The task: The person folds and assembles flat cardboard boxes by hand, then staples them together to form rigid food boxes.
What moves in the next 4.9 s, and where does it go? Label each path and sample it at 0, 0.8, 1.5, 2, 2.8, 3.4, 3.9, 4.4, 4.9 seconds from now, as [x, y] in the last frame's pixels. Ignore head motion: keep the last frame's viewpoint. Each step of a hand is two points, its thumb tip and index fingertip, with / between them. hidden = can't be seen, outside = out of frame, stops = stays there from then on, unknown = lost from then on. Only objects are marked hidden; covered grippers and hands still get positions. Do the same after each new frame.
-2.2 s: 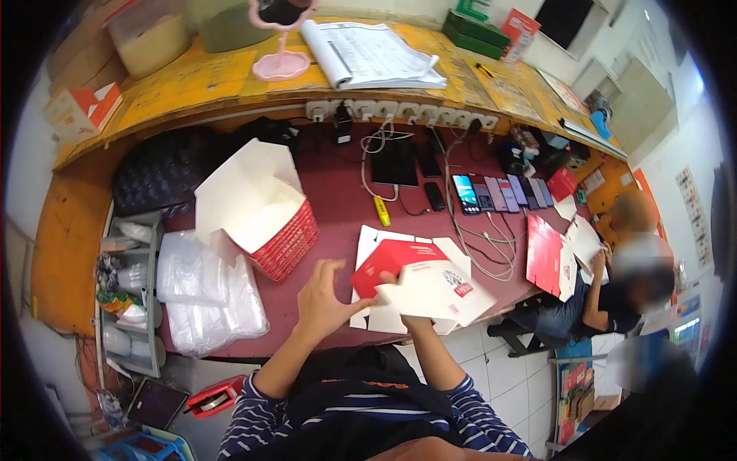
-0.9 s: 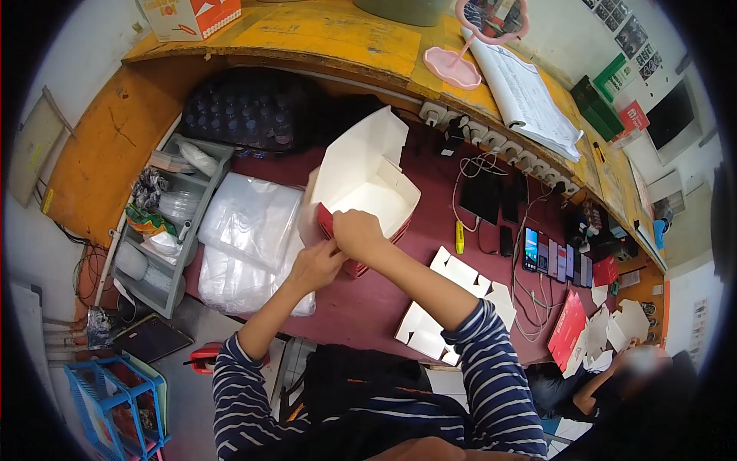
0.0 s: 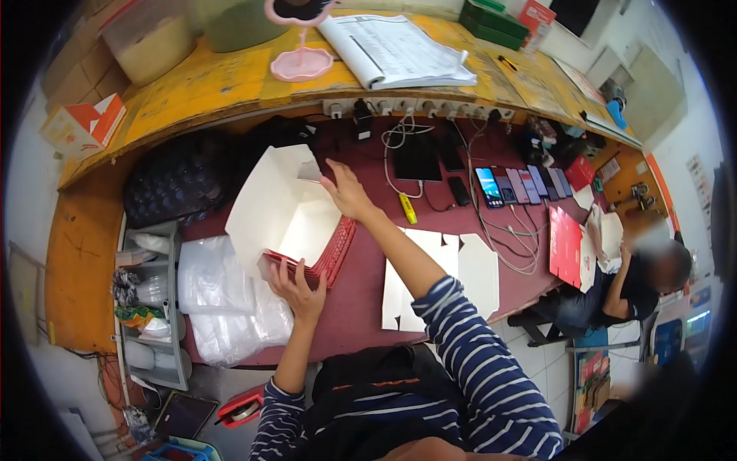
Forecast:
red and white cardboard food box: [443, 271] [470, 261] [491, 278] [524, 277] [502, 284] [459, 245] [473, 263] [437, 275] [424, 278]
left hand: [325, 273]/[309, 262] [447, 285]/[451, 287] [474, 295]/[481, 284] [461, 284]/[464, 273] [427, 284]/[466, 298] [433, 282]/[434, 266] [415, 272]/[439, 267] [417, 281]/[417, 281] [400, 286]/[401, 288]
right hand: [322, 181]/[333, 158] [432, 333]/[421, 334] [503, 304]/[502, 300] [462, 321]/[475, 307] [523, 297]/[519, 285] [515, 285]/[506, 281] [476, 282]/[480, 272] [449, 288]/[448, 276] [443, 282]/[444, 269]

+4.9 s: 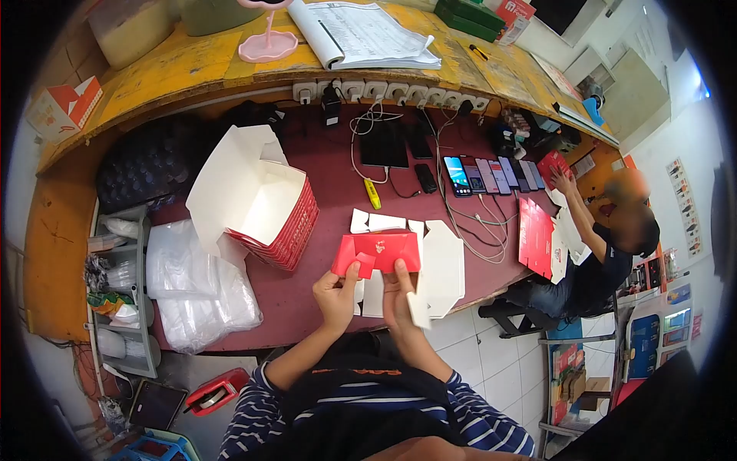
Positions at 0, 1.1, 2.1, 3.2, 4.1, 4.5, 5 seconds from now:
red and white cardboard food box: [378, 256] [365, 228] [240, 195] [258, 197] [260, 187] stops
red and white cardboard food box: [435, 263] [435, 263] [435, 263] [435, 263] [435, 263] [435, 263] [390, 256]
left hand: [355, 265]/[358, 268] [336, 257]/[310, 227] [255, 260]/[260, 254] [284, 265]/[244, 243] [277, 250]/[238, 235] [399, 315]/[407, 286] [398, 294]/[389, 289]
right hand: [399, 261]/[401, 248] [326, 273]/[331, 251] [261, 246]/[267, 236] [263, 161]/[281, 159] [581, 408]/[549, 390] [583, 410]/[553, 406] [556, 382]/[546, 380]

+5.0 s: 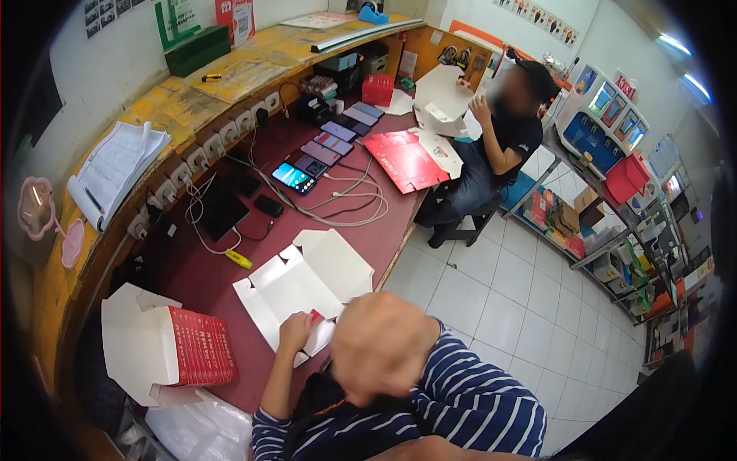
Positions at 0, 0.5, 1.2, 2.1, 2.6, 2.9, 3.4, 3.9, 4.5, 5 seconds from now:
red and white cardboard food box: [299, 288] [254, 268] [290, 287] [287, 313] [285, 276] [274, 276] [256, 270] [287, 277] [300, 292] [136, 347]
left hand: [314, 321]/[307, 321] [261, 307]/[253, 295] [215, 329]/[242, 301] [232, 342]/[243, 319] [252, 329]/[260, 331] [244, 336]/[266, 317] [269, 323]/[255, 314] [235, 329]/[248, 316] [273, 344]/[257, 343] [189, 394]/[174, 390]
right hand: [374, 397]/[364, 395] [317, 307]/[311, 311] [318, 290]/[319, 275] [334, 291]/[322, 293] [305, 299]/[307, 288] [300, 293]/[304, 282] [321, 278]/[308, 276] [298, 286]/[303, 273] [270, 312]/[271, 299] [176, 396]/[175, 384]

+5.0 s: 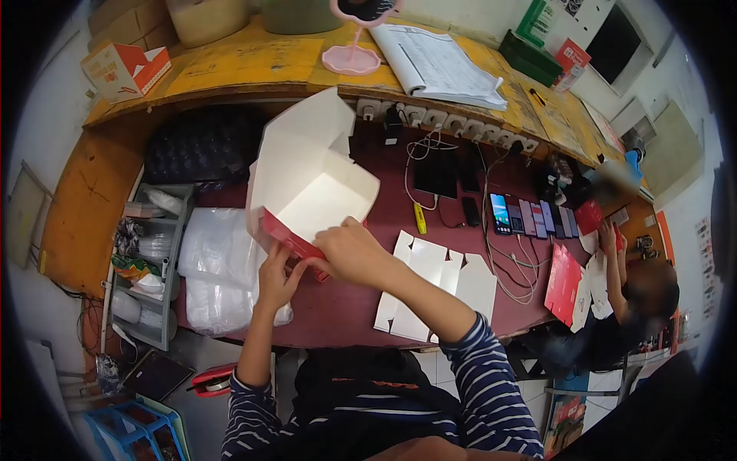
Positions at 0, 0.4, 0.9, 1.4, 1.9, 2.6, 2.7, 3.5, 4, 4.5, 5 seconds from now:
red and white cardboard food box: [313, 184] [298, 186] [296, 189] [307, 194] [314, 196] [327, 200] stops
red and white cardboard food box: [435, 282] [435, 282] [435, 282] [435, 282] [435, 282] [435, 282] [480, 290] [579, 292] [594, 313] [590, 312] [577, 310]
left hand: [308, 263]/[297, 245] [297, 255]/[297, 253] [296, 260]/[298, 256] [287, 252]/[286, 238] [334, 259]/[314, 244] [412, 337]/[426, 317] [409, 336]/[422, 314] [474, 302]/[480, 285] [469, 267]/[496, 278] [476, 273]/[494, 287] [440, 278]/[459, 291]
right hand: [314, 260]/[326, 251] [300, 245]/[316, 239] [303, 250]/[314, 244] [291, 238]/[309, 241] [344, 175]/[359, 182] [446, 320]/[436, 320] [438, 330]/[422, 334] [525, 328]/[519, 322] [522, 330]/[528, 322] [466, 327]/[474, 319] [526, 328]/[517, 319]

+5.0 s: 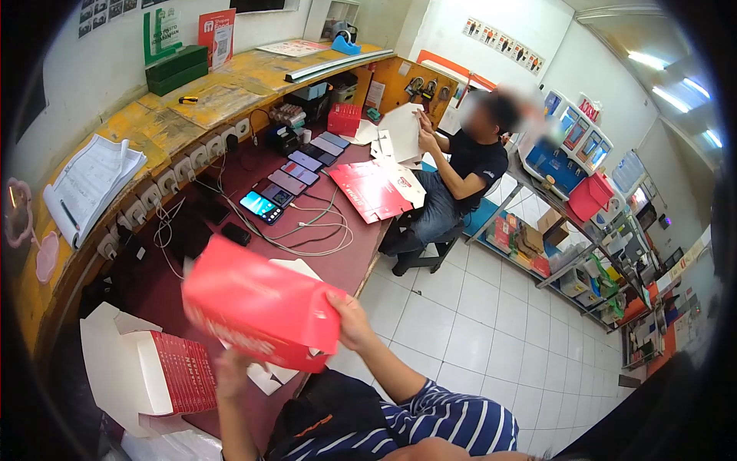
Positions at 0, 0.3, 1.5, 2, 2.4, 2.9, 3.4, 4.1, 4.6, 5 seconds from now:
red and white cardboard food box: [263, 305] [282, 299] [253, 302] [258, 302] [274, 321] [122, 360] [123, 365] [133, 361] [129, 371] [130, 371]
left hand: [212, 351]/[244, 335] [238, 360]/[263, 345] [248, 332]/[238, 322] [244, 340]/[247, 338] [257, 376]/[234, 369] [172, 434]/[155, 418] [169, 422]/[166, 421] [161, 419]/[147, 411] [175, 398]/[151, 398] [186, 390]/[170, 398]
right hand: [326, 299]/[312, 299] [309, 303]/[308, 292] [277, 314]/[276, 308] [258, 323]/[262, 301] [240, 345]/[237, 326] [169, 432]/[168, 418] [164, 411]/[164, 404] [157, 414]/[159, 409] [122, 341]/[126, 325] [132, 320]/[128, 306]

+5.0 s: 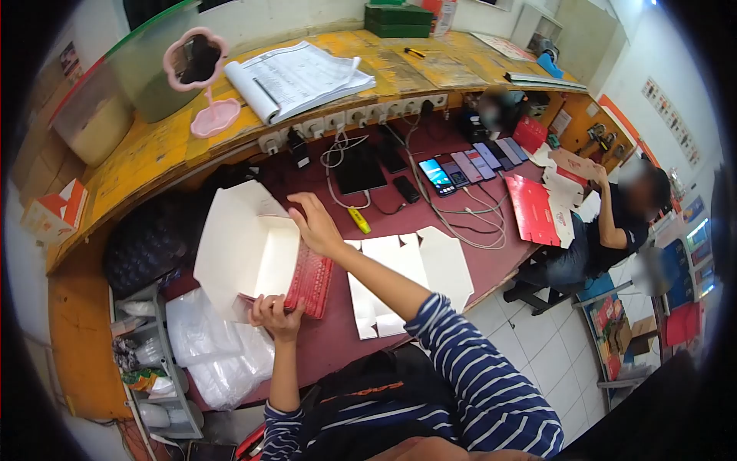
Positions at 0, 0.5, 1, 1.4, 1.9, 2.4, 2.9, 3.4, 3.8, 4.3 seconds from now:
red and white cardboard food box: [409, 274] [409, 274] [421, 247] [441, 254] [472, 259] [444, 297] [435, 270] [429, 243] [408, 236] [414, 246]
left hand: [301, 297]/[280, 296] [408, 337]/[410, 308] [404, 273]/[407, 284] [438, 287]/[435, 269] [394, 265]/[429, 265] [389, 267]/[402, 270] [401, 284]/[429, 290] [415, 289]/[416, 276] [408, 278]/[406, 272] [397, 267]/[408, 264]
right hand: [293, 212]/[294, 199] [440, 298]/[448, 289] [404, 325]/[385, 338] [487, 292]/[490, 294] [481, 297]/[495, 283] [477, 305]/[473, 289] [472, 291]/[473, 278] [501, 277]/[488, 265] [474, 270]/[469, 261] [432, 265]/[436, 261]

